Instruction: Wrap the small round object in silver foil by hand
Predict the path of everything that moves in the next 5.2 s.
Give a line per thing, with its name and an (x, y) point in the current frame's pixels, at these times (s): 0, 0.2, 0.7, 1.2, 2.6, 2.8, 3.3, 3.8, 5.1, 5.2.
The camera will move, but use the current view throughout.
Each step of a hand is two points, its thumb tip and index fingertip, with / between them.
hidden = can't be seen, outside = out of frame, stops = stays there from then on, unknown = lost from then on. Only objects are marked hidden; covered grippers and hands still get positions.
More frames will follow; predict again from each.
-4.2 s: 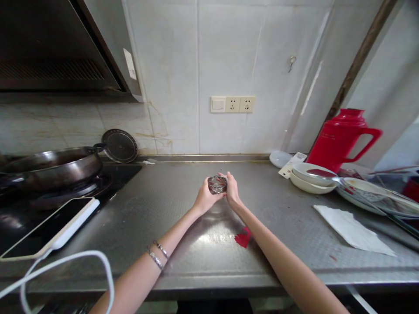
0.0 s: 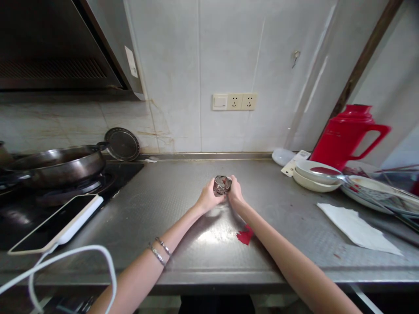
small round silvery object: (222, 185) (223, 186) (220, 185) (218, 186) (218, 184) (225, 184) (219, 183) (208, 180) (218, 179) (221, 182)
left hand: (226, 196)/(219, 180) (227, 197)/(219, 180) (228, 194)/(218, 181) (227, 194)/(217, 183) (227, 192)/(216, 178) (228, 193)/(221, 179) (226, 192)/(216, 176) (215, 185)/(204, 174) (226, 188)/(212, 171) (229, 192)/(215, 173)

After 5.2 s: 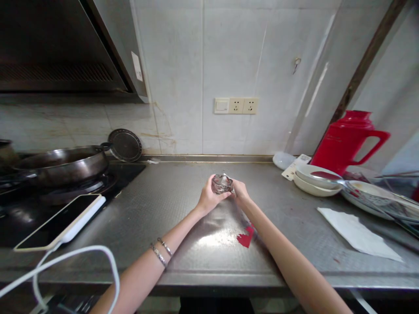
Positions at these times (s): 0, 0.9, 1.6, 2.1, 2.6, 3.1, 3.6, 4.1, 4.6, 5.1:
left hand: (230, 194)/(217, 175) (231, 201)/(222, 179) (225, 192)/(212, 176) (228, 197)/(224, 180) (228, 195)/(216, 180) (227, 194)/(220, 182) (230, 198)/(223, 183) (229, 198)/(224, 185) (230, 200)/(217, 183) (228, 199)/(222, 186)
right hand: (227, 179)/(227, 181) (232, 174)/(220, 176) (231, 173)/(221, 178) (234, 173)/(225, 177) (230, 173)/(221, 177) stops

